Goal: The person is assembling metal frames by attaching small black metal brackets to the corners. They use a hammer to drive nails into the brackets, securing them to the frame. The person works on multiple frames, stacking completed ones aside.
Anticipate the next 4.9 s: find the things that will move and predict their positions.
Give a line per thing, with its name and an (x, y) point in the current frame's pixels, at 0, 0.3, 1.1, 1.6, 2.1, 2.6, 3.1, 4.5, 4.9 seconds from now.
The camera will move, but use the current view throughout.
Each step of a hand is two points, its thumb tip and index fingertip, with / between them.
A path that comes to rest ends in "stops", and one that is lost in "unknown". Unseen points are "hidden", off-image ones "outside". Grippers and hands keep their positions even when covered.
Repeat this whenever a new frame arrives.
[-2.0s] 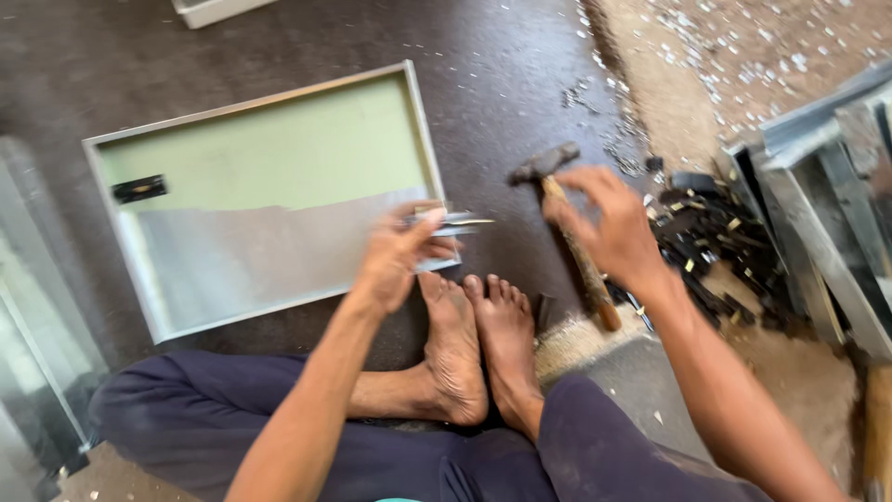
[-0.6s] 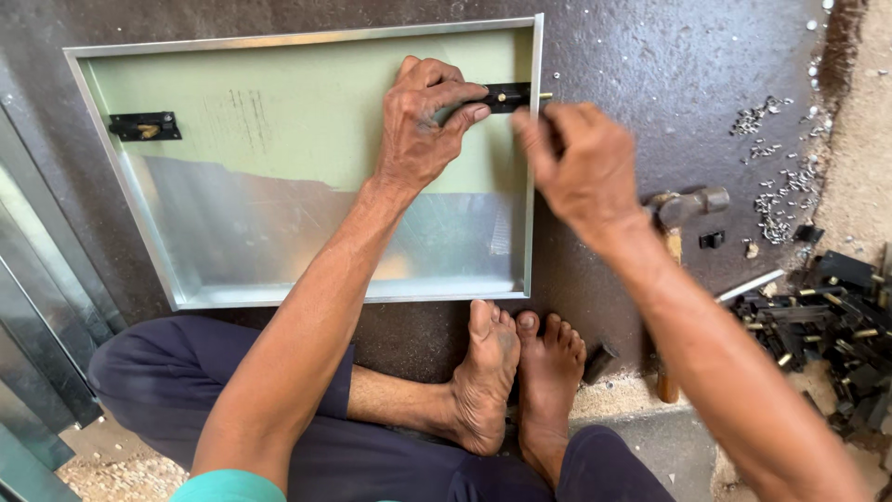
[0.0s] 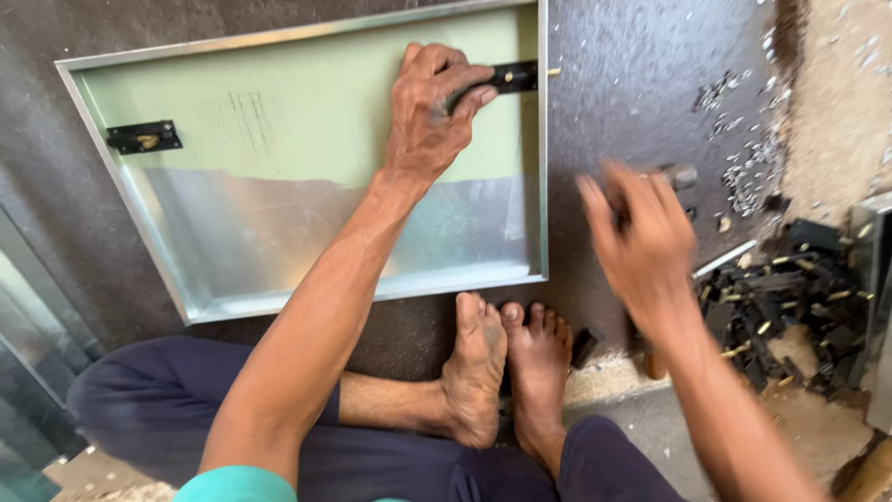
wooden-handled hammer: (661, 258) (671, 260) (592, 143) outside outside (802, 234) (651, 235) (694, 207) (696, 255)
black latch bracket with brass pin: (510, 78) (526, 104) (490, 109) (599, 201) stops
thin steel punch rod: (725, 259) (725, 259) (725, 259) (725, 259) (691, 178) (622, 8) (576, 23) (601, 187) (751, 326)
thick dark cylindrical punch: (583, 347) (583, 347) (583, 347) (583, 347) (583, 347) (583, 347) (583, 347) (583, 347) (578, 238)
left hand: (496, 94)/(492, 71) (512, 96)/(500, 79) (501, 91)/(487, 91) (615, 226)/(624, 226) (729, 279)/(747, 236) (595, 42)/(589, 4) (571, 34)/(585, 4) (570, 241)/(610, 232) (609, 353)/(613, 346)
right hand: (587, 194)/(613, 175) (657, 327)/(690, 321) (588, 221)/(597, 241) (881, 344)/(813, 350) (849, 358)/(788, 359) (749, 330)/(708, 343) (655, 320)/(644, 347) (705, 295)/(686, 325) (700, 333)/(685, 358)

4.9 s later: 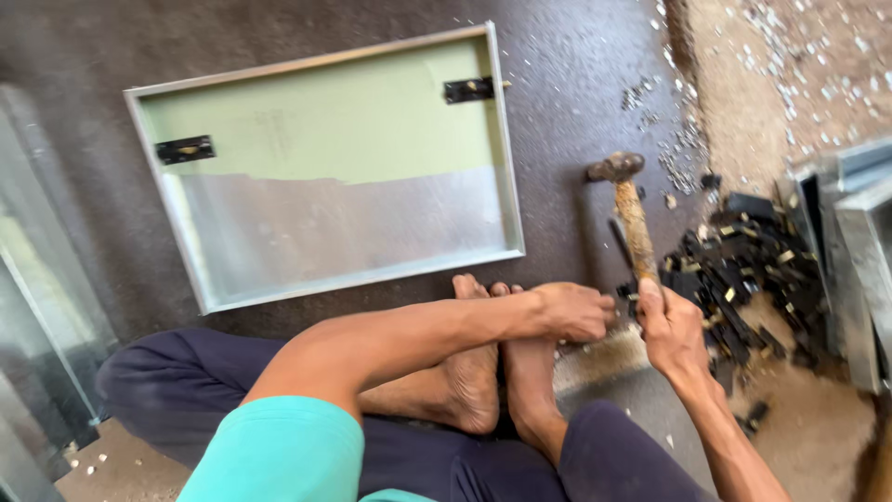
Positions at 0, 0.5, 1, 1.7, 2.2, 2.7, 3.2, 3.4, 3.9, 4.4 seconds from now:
wooden-handled hammer: (633, 226) (630, 213) (618, 211) (614, 202) (660, 109) (696, 184) (621, 252) (646, 275) (638, 249) (638, 249)
black latch bracket with brass pin: (470, 89) (470, 89) (470, 89) (470, 89) (470, 89) (470, 89) (484, 97) (486, 99) (464, 77) (464, 77)
thick dark cylindrical punch: (521, 197) (476, 50) (457, 64) (481, 63) (500, 88) (502, 76) (520, 129) (657, 233) stops
left hand: (584, 332)/(585, 325) (468, 73)/(479, 40) (463, 74)/(459, 35) (475, 73)/(480, 41) (484, 96)/(500, 74) (486, 86)/(497, 56) (498, 127)/(502, 89) (485, 123)/(472, 90) (438, 163)/(429, 136) (390, 241)/(358, 238)
right hand: (648, 284)/(646, 315) (645, 275)/(643, 314) (638, 273)/(637, 311) (631, 269)/(630, 306) (670, 230)/(651, 257) (688, 216)/(649, 235) (640, 308)/(663, 323) (673, 322)/(694, 319) (623, 95)/(628, 91) (526, 169)/(543, 138)

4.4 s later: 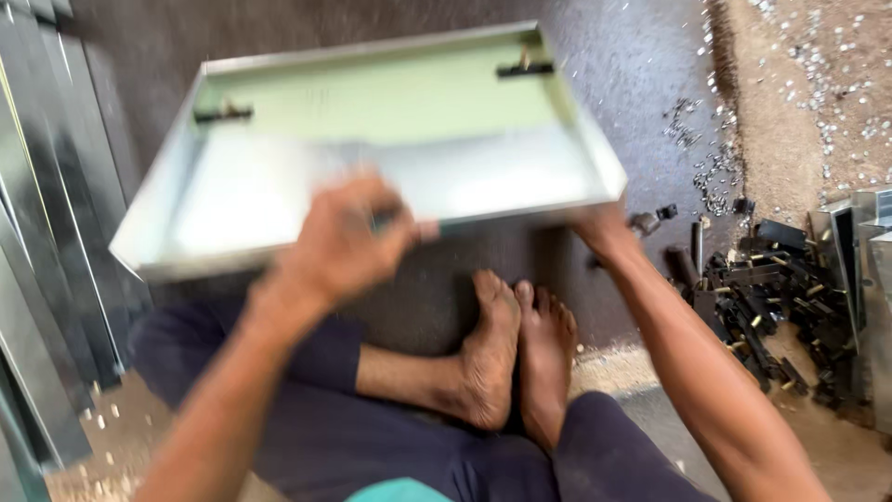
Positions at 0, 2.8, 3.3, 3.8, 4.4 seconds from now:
green and silver metal tray frame: (369, 146) (386, 169) stops
wooden-handled hammer: (641, 244) (558, 138) (568, 143) (719, 151) (548, 183)
right hand: (559, 178)/(578, 150) (566, 210)/(563, 247) (573, 216)/(568, 250) (636, 196)/(603, 220) (576, 233)/(575, 262)

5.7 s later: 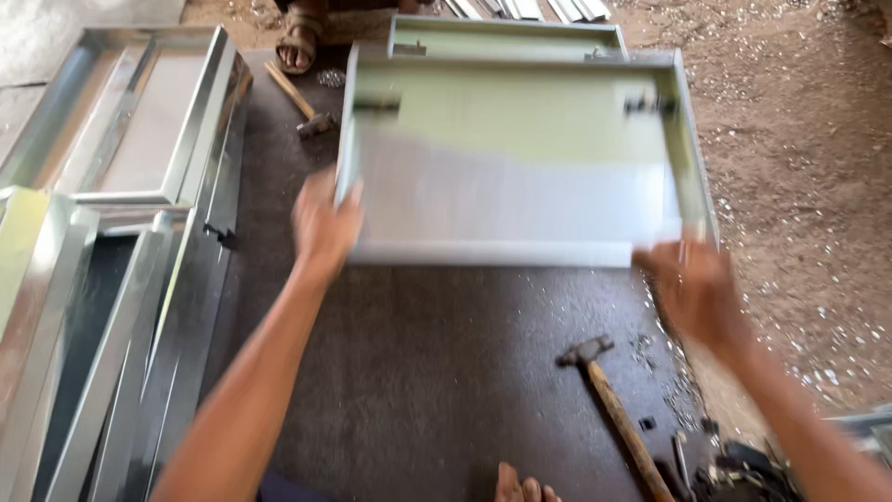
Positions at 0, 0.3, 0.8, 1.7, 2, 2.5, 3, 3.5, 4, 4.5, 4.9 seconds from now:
green and silver metal tray frame: (519, 160) (566, 16) (624, 94) hidden hidden hidden hidden hidden hidden hidden hidden
plain silver metal tray frame: hidden hidden hidden (632, 417) (405, 394) (391, 417) (397, 428) (392, 414) (400, 390) (398, 399) (398, 399)
wooden-handled hammer: (616, 416) (616, 416) (616, 416) (614, 430) (613, 435) (599, 430) (576, 411) (590, 403) outside stops
black latch bracket with brass pin: hidden hidden hidden hidden hidden hidden hidden hidden hidden outside (493, 437)
left hand: (357, 194)/(349, 185) (418, 21)/(390, 12) (570, 265)/(568, 262) (446, 411)/(446, 324) (351, 431)/(341, 402) (466, 501)/outside outside (468, 499)/(438, 501) (459, 498)/(434, 477) outside (491, 448)/(493, 416)
right hand: (641, 269)/(641, 270) (667, 105)/(663, 101) outside outside (599, 486)/(607, 468) (650, 485)/(637, 447) (612, 446)/(615, 440) (610, 438)/(591, 441) outside outside (683, 470)/(690, 466)

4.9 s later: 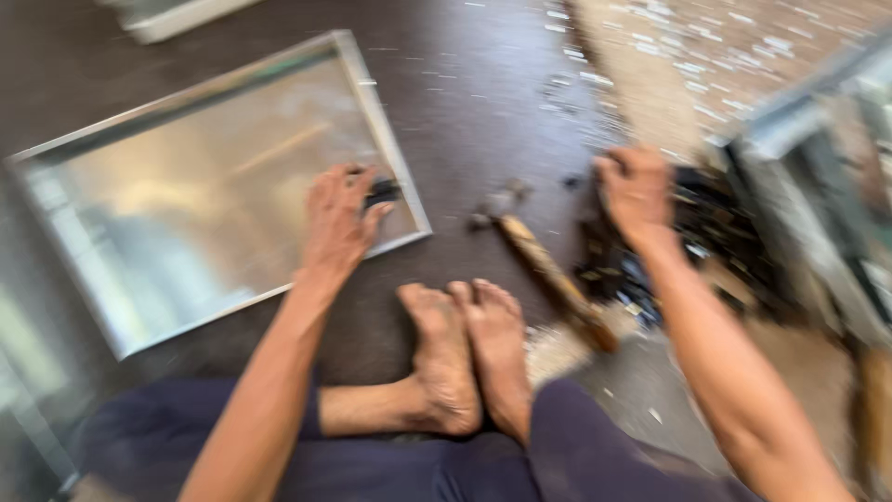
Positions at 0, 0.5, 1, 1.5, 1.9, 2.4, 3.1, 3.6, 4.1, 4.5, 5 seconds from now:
wooden-handled hammer: (544, 268) (544, 268) (544, 268) (544, 268) (544, 268) (557, 255) (472, 144) (653, 132) (702, 160) (606, 179) (662, 154)
black latch bracket with brass pin: (381, 192) (369, 238) (347, 110) (348, 96) (366, 92) (376, 104) (378, 109) (363, 97) stops
thin steel punch rod: (615, 204) (615, 204) (615, 204) (615, 204) (615, 204) (615, 204) (615, 204) (615, 204) (490, 135) (381, 75) (413, 90)
left hand: (382, 204)/(372, 171) (358, 252)/(364, 233) (354, 127)/(358, 117) (365, 126)/(358, 109) (379, 122)/(373, 108) (396, 130)/(383, 114) (392, 127)/(382, 127) (418, 149)/(418, 134) (621, 211)/(622, 211) (383, 87)/(380, 69) (405, 105)/(403, 80)
right hand: (600, 161)/(609, 155) (619, 148)/(630, 153) (451, 105)/(440, 99) (385, 130)/(405, 136) (418, 139)/(433, 141) (559, 293)/(579, 286) (468, 188)/(489, 218) (634, 189)/(625, 226) (681, 229)/(665, 261) (600, 247)/(597, 282) (546, 181)/(543, 206)

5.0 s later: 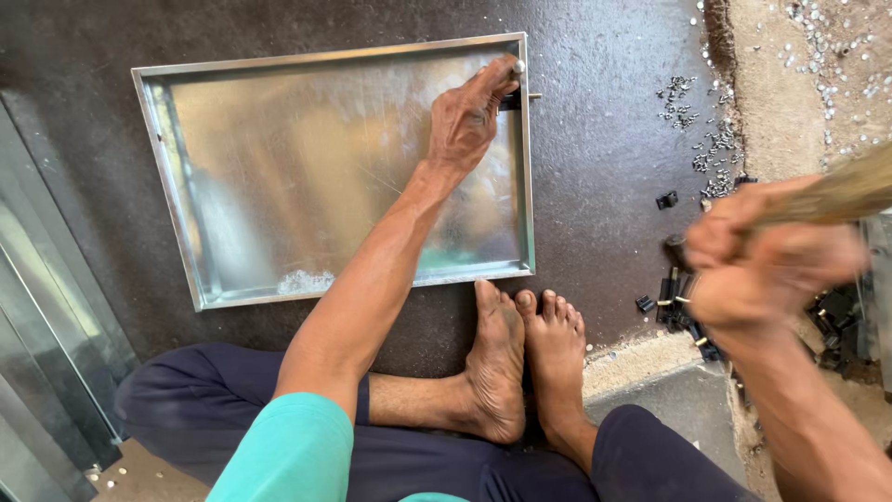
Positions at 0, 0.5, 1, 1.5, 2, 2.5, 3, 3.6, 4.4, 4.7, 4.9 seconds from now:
plain silver metal tray frame: (341, 170) (341, 170) (341, 170) (341, 170) (341, 170) (341, 170) (341, 170) (339, 172) (343, 157) (344, 150) (338, 155)
wooden-handled hammer: (822, 198) (621, 138) (795, 162) (646, 189) (780, 170) (608, 121) (675, 270) (661, 272) (661, 272) (660, 250) (657, 229)
black latch bracket with brass pin: (511, 99) (511, 99) (511, 99) (511, 99) (511, 99) (511, 99) (525, 91) (481, 54) stops
thin steel punch rod: (516, 68) (501, 72) hidden hidden hidden hidden hidden hidden hidden hidden (653, 267)
thick dark cylindrical punch: (676, 251) (635, 199) (582, 130) (510, 38) (515, 63) (518, 60) (555, 256) stops
left hand: (502, 84)/(511, 57) (514, 76)/(519, 58) (667, 246)/(681, 237) (512, 55)/(513, 19) (500, 71)/(515, 42) (500, 66)/(512, 37) (513, 93)/(505, 87) (413, 288)/(391, 278) (429, 258)/(410, 260) (427, 241)/(416, 235) (412, 100)/(391, 62)
right hand: (697, 215)/(670, 234) (648, 218)/(650, 249) (760, 250)/(737, 279) (662, 259)/(655, 293) (664, 197)/(649, 227) (602, 196)/(609, 218) (710, 279)/(725, 272) (684, 125)/(692, 123) (605, 265)/(614, 237) (664, 279)/(697, 264) (661, 276)/(672, 275)

